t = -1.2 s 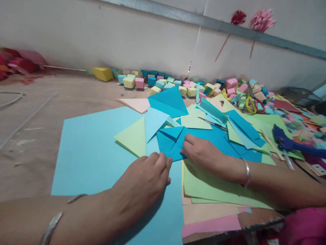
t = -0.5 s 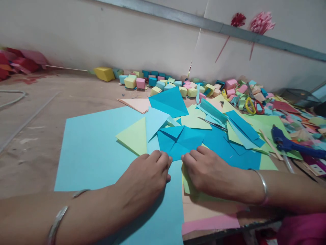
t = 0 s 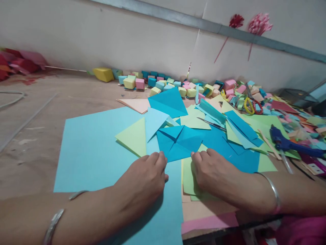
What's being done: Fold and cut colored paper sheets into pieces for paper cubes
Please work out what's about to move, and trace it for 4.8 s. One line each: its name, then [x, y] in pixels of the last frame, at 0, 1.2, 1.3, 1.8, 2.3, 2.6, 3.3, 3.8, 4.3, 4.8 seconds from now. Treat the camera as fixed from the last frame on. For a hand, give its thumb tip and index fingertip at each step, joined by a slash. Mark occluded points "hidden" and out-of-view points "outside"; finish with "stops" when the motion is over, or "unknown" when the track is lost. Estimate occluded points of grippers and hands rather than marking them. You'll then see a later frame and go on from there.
folded teal paper: [178, 143] [169, 147] [171, 148] [173, 152] [173, 153] [173, 153] [173, 151] stops
left hand: [162, 173]/[163, 171] [170, 173]/[167, 173] [171, 174]/[167, 171] [156, 186]/[166, 185] [155, 195]/[167, 181] [156, 200]/[164, 187] [158, 178]/[168, 180] [163, 178]/[167, 182] [163, 178]/[173, 173] [165, 180]/[177, 172]
right hand: [205, 169]/[204, 175] [190, 161]/[193, 167] [189, 166]/[195, 170] [184, 156]/[185, 160] [182, 158]/[190, 158] [182, 157]/[189, 157] [180, 157]/[189, 156] [180, 158]/[189, 156] [180, 157]/[190, 156] [177, 162]/[188, 157]

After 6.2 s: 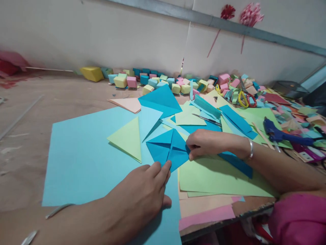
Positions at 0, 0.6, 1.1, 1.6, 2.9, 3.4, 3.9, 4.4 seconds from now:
left hand: [170, 194]/[166, 182] [171, 182]/[164, 183] [162, 171]/[162, 176] [158, 167]/[158, 173] [163, 146]/[156, 155] [160, 146]/[161, 146] [159, 148]/[162, 147] [163, 149]/[164, 148]
right hand: [190, 159]/[196, 155] [192, 157]/[199, 156] [191, 156]/[191, 160] [184, 150]/[187, 157] [180, 146]/[181, 149] [179, 144]/[179, 146] stops

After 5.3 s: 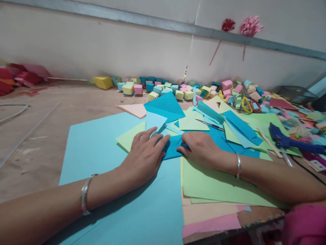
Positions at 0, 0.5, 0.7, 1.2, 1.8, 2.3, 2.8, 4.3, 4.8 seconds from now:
folded teal paper: [173, 147] [172, 149] [172, 145] [173, 137] [172, 136] [170, 133] [171, 135] [161, 146] [170, 162]
left hand: [162, 152]/[170, 140] [159, 151]/[169, 139] [159, 146]/[166, 144] [168, 142]/[164, 147] [169, 142]/[164, 143] [167, 138]/[164, 136] [167, 138]/[165, 139] [162, 150]/[168, 135] [164, 160]/[177, 146]
right hand: [179, 148]/[185, 144] [179, 149]/[178, 142] [182, 145]/[184, 142] [183, 136]/[184, 129] [181, 138]/[183, 135] [182, 135]/[183, 136] [183, 134]/[182, 134] [190, 151]/[180, 145] [185, 166]/[179, 165]

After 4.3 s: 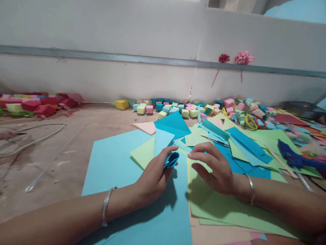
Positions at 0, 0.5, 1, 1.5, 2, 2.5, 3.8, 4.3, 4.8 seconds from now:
folded teal paper: [171, 160] [180, 175] [181, 165] [181, 164] [184, 163] [186, 146] [183, 145] [183, 161] [186, 171]
left hand: [172, 163]/[177, 150] [173, 173]/[186, 160] [180, 174]/[186, 176] [178, 173]/[184, 174] [180, 174]/[183, 177] [178, 166]/[166, 164] [172, 158]/[163, 160] [178, 170]/[184, 157] [181, 173]/[183, 172]
right hand: [197, 165]/[189, 159] [193, 178]/[188, 178] [197, 159]/[197, 160] [197, 161]/[198, 161] [202, 162]/[203, 163] [202, 134]/[202, 141] [199, 138]/[199, 143] [195, 161]/[194, 162] [195, 174]/[196, 173]

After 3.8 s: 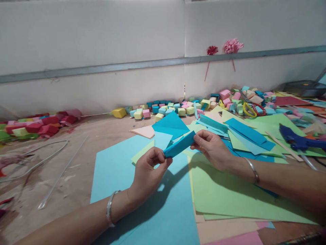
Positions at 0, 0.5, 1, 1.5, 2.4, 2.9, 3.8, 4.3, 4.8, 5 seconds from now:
folded teal paper: [179, 145] [180, 161] [183, 171] [184, 177] [185, 175] [185, 176] [181, 178] [186, 181] [176, 165] [174, 164]
left hand: [170, 159]/[161, 163] [176, 170]/[181, 156] [179, 173]/[181, 172] [179, 180]/[183, 177] [177, 179]/[180, 181] [176, 176]/[180, 178] [179, 177]/[180, 175] [179, 184]/[181, 185] [182, 171]/[188, 159] [182, 177]/[188, 159]
right hand: [194, 136]/[195, 141] [191, 160]/[190, 160] [191, 173]/[191, 172] [192, 184]/[190, 184] [186, 180]/[185, 175] [187, 187]/[186, 177] [190, 180]/[186, 181] [193, 183]/[194, 187] [194, 206]/[190, 198] [190, 206]/[183, 197]

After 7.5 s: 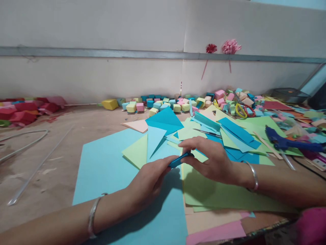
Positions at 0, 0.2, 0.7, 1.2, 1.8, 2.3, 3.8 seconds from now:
folded teal paper: [179, 161] [177, 160] [176, 170] [175, 178] [171, 161] [172, 172] [183, 203]
left hand: [167, 169]/[180, 158] [167, 165]/[178, 160] [173, 168]/[177, 168] [173, 174]/[174, 182] [165, 158]/[165, 169] [169, 165]/[171, 171] [180, 171]/[170, 184]
right hand: [184, 158]/[183, 154] [185, 155]/[186, 155] [185, 159]/[189, 162] [178, 171]/[184, 176] [181, 150]/[186, 151] [173, 179]/[188, 174] [177, 188]/[194, 185]

